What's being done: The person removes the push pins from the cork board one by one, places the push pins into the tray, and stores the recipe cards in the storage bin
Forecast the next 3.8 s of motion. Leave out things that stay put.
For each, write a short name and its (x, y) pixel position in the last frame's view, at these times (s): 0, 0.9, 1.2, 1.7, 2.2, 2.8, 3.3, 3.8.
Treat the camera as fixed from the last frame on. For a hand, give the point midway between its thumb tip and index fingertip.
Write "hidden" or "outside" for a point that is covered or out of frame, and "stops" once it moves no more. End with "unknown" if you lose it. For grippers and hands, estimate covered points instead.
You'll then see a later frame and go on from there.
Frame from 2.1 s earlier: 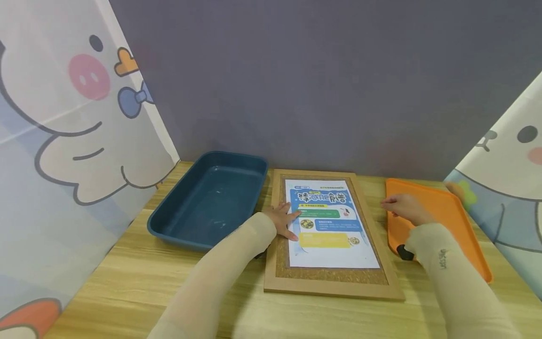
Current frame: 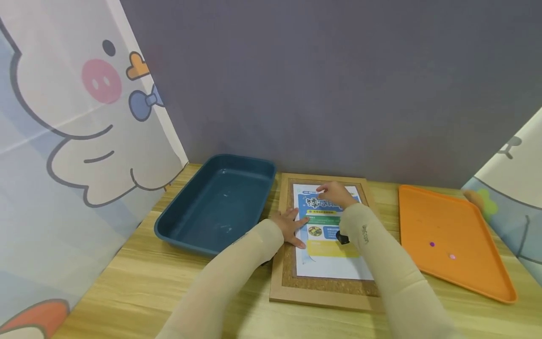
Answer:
right hand: (318, 196) (310, 198) (308, 197) (303, 196) stops

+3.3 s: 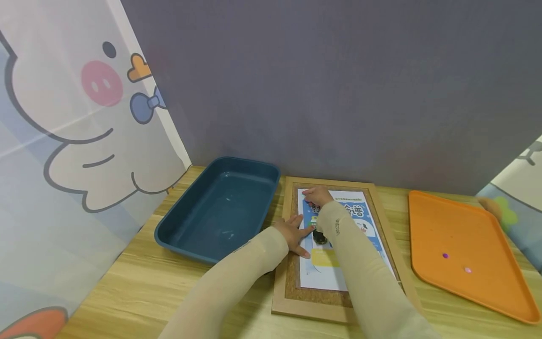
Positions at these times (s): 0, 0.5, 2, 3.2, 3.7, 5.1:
laminated recipe card: (341, 236) (341, 236) (344, 239) (338, 229) (331, 221) (270, 196)
right hand: (304, 198) (305, 198) (312, 198) (341, 199) (358, 199) (387, 206)

